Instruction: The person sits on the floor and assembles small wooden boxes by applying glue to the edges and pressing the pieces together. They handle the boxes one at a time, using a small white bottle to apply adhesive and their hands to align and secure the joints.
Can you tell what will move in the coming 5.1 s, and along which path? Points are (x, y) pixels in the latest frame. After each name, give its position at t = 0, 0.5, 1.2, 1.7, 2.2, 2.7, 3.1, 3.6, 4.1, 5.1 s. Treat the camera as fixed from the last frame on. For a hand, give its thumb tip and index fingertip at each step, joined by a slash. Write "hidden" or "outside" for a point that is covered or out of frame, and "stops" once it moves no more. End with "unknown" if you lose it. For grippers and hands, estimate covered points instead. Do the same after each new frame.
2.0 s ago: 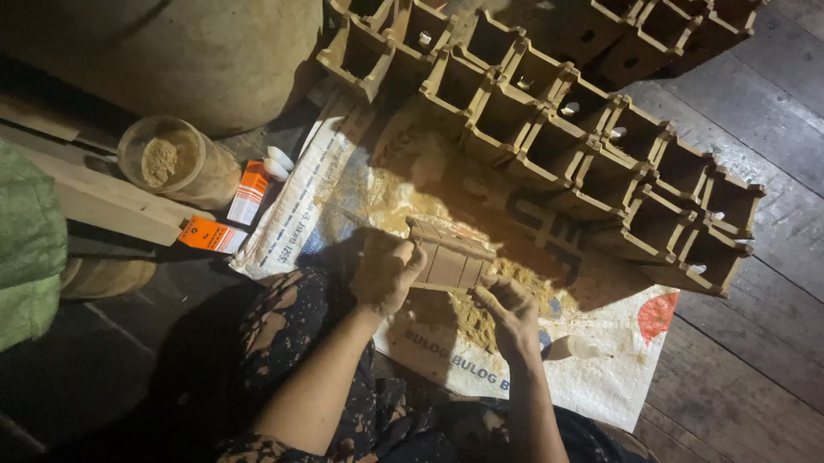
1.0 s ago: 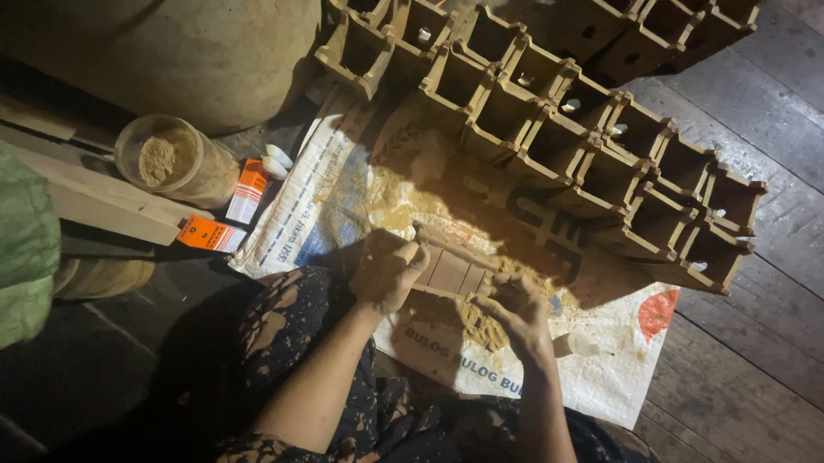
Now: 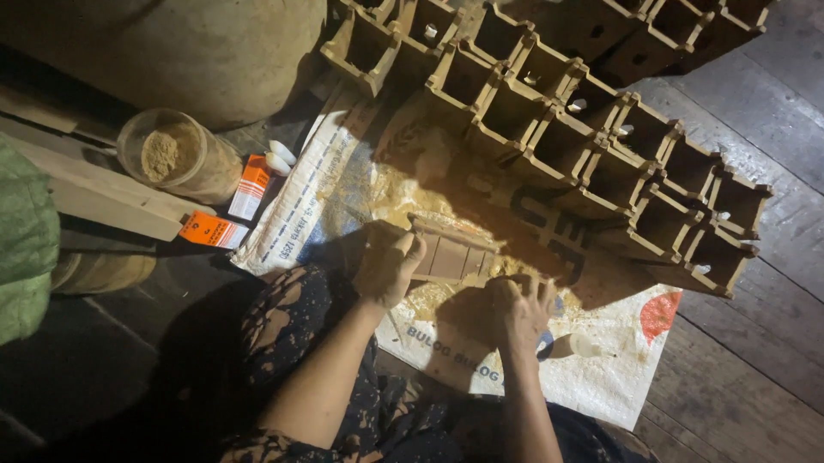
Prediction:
small grooved wooden box: (451, 255) (455, 263) (459, 268) (460, 267) (454, 249) (460, 256) (459, 254) (460, 253) (457, 247) (469, 255)
left hand: (425, 236)/(419, 240) (433, 249)/(415, 260) (447, 245)/(420, 266) (441, 251)/(424, 262) (430, 238)/(438, 234) (445, 258)/(439, 264) (444, 246)/(442, 256) (445, 253)/(444, 259) (450, 231)/(444, 225) (455, 252)/(455, 267)
right hand: (517, 300)/(507, 285) (471, 299)/(482, 293) (472, 290)/(500, 286) (462, 294)/(498, 280) (520, 304)/(506, 286) (464, 284)/(464, 279) (441, 294)/(453, 270) (449, 295)/(466, 270) (503, 289)/(506, 284) (456, 293)/(460, 278)

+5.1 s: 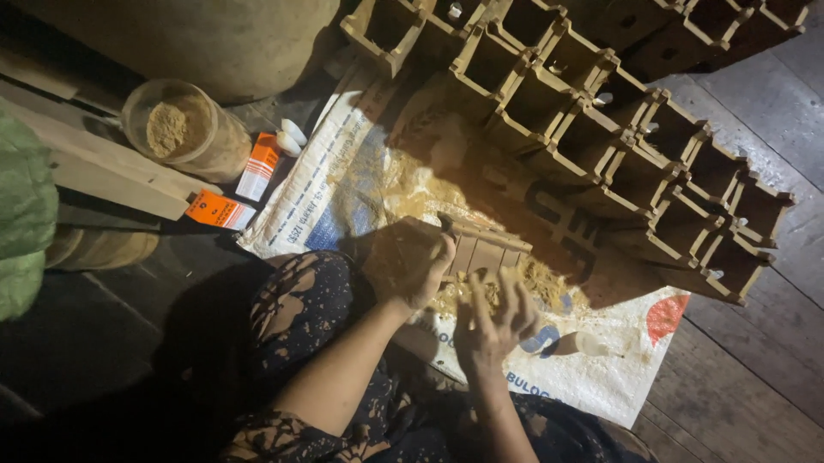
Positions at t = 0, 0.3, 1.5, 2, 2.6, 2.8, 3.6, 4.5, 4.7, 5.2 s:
left hand: (468, 248)/(466, 262) (459, 246)/(463, 247) (398, 228)/(394, 247) (398, 221)/(385, 229) (393, 224)/(390, 232) (388, 225)/(390, 227) (388, 228)/(405, 237) (398, 215)/(425, 233) (401, 215)/(430, 236) (407, 220)/(438, 246)
right hand: (467, 289)/(472, 274) (460, 294)/(470, 276) (447, 294)/(470, 268) (453, 305)/(468, 287) (438, 305)/(450, 271) (480, 296)/(480, 278) (477, 289)/(522, 275) (513, 292)/(520, 279) (514, 299)/(501, 280) (502, 297)/(504, 292)

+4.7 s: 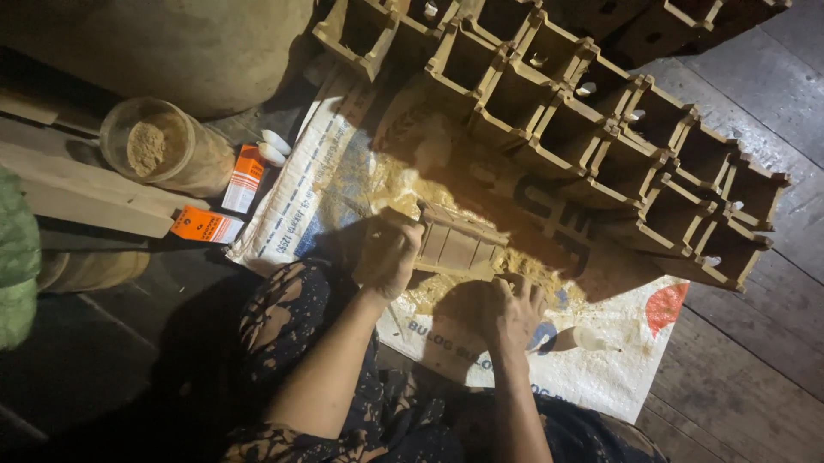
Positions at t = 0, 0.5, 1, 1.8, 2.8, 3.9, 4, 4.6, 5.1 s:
small grooved wooden box: (457, 243) (461, 256) (465, 262) (466, 263) (461, 260) (464, 262) (464, 262) (461, 257) (464, 265)
left hand: (387, 218)/(416, 237) (393, 223)/(426, 247) (406, 226)/(437, 254) (430, 235)/(449, 263) (428, 242)/(430, 257) (433, 245)/(448, 237) (436, 248)/(449, 253) stops
right hand: (508, 296)/(495, 277) (492, 295)/(493, 290) (481, 302)/(500, 291) (489, 298)/(509, 287) (484, 292)/(510, 276) (491, 296)/(501, 287) (481, 306)/(501, 289) (501, 297)/(500, 294) (475, 299)/(488, 297)

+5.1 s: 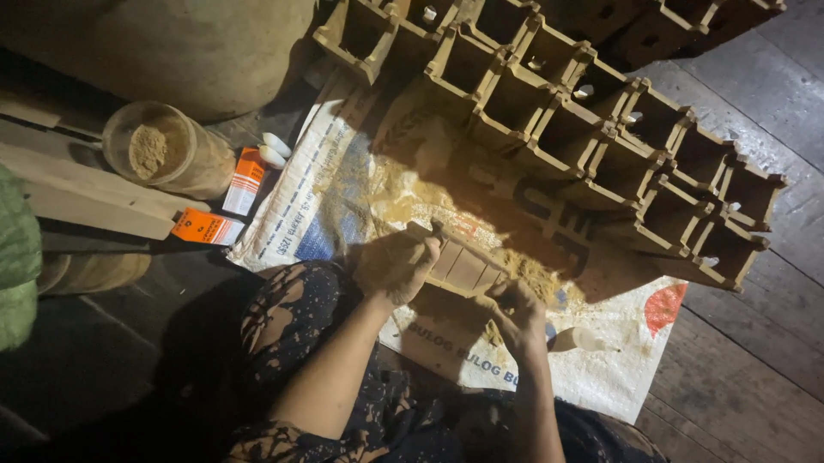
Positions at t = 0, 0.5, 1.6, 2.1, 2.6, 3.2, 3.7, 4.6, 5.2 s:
small grooved wooden box: (465, 265) (466, 264) (467, 246) (453, 235) (460, 247) stops
small white glue bottle: (590, 338) (590, 338) (590, 338) (590, 338) (571, 320) (461, 307) (457, 307) stops
left hand: (433, 248)/(451, 253) (433, 247)/(453, 253) (392, 218)/(396, 222) (401, 218)/(433, 203) (405, 226)/(422, 222) (426, 231)/(429, 255) (430, 233)/(428, 257) (429, 232)/(436, 259) (401, 222)/(406, 234)
right hand: (476, 299)/(489, 297) (492, 288)/(507, 282) (424, 303)/(425, 283) (596, 369)/(642, 363) (559, 318)/(569, 310) (453, 310)/(468, 295) (453, 308)/(463, 296) (445, 308)/(460, 299) (444, 308)/(458, 296)

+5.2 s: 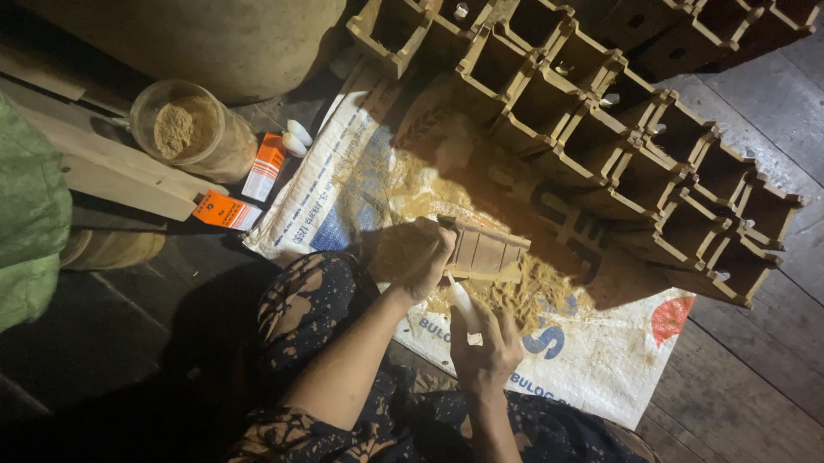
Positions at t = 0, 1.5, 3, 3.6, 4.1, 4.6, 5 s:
small white glue bottle: (466, 307) (466, 305) (486, 306) (494, 306) (501, 307) (507, 308) (512, 312)
left hand: (419, 219)/(424, 232) (450, 235)/(444, 259) (450, 232)/(466, 258) (450, 230)/(446, 258) (450, 228)/(439, 259) (451, 236)/(434, 263) (426, 229)/(420, 248)
right hand: (456, 308)/(472, 297) (459, 308)/(473, 302) (479, 309)/(494, 312) (487, 309)/(502, 310) (493, 309)/(507, 310) (500, 310)/(514, 314) (507, 312)/(519, 317)

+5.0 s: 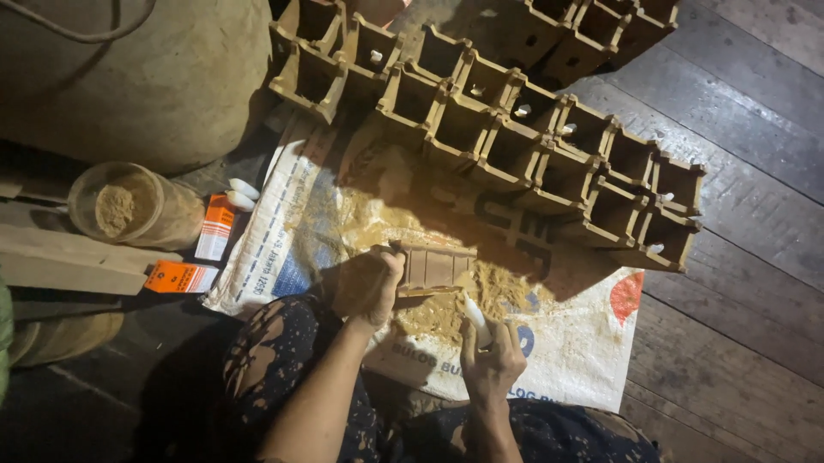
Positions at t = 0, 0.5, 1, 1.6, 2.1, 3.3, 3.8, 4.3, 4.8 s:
small grooved wooden box: (430, 270) (432, 271) (433, 272) (395, 240) (406, 251) (410, 265) (377, 232) (419, 252) (435, 265)
small white glue bottle: (476, 319) (483, 320) (502, 319) (564, 331) (571, 332) (570, 326) stops
left hand: (376, 257)/(374, 276) (396, 259)/(388, 285) (392, 257)/(387, 291) (399, 265)/(397, 245) (411, 271)/(386, 243) (399, 277)/(393, 275) (364, 252)/(353, 238) (405, 263)/(404, 251) (402, 268)/(399, 267)
right hand: (470, 321)/(483, 323) (475, 320)/(487, 324) (497, 318)/(505, 322) (556, 325)/(558, 347) (558, 320)/(572, 324) (468, 301)/(479, 283) (384, 307)/(396, 270) (475, 289)/(479, 286) (462, 300)/(465, 292)

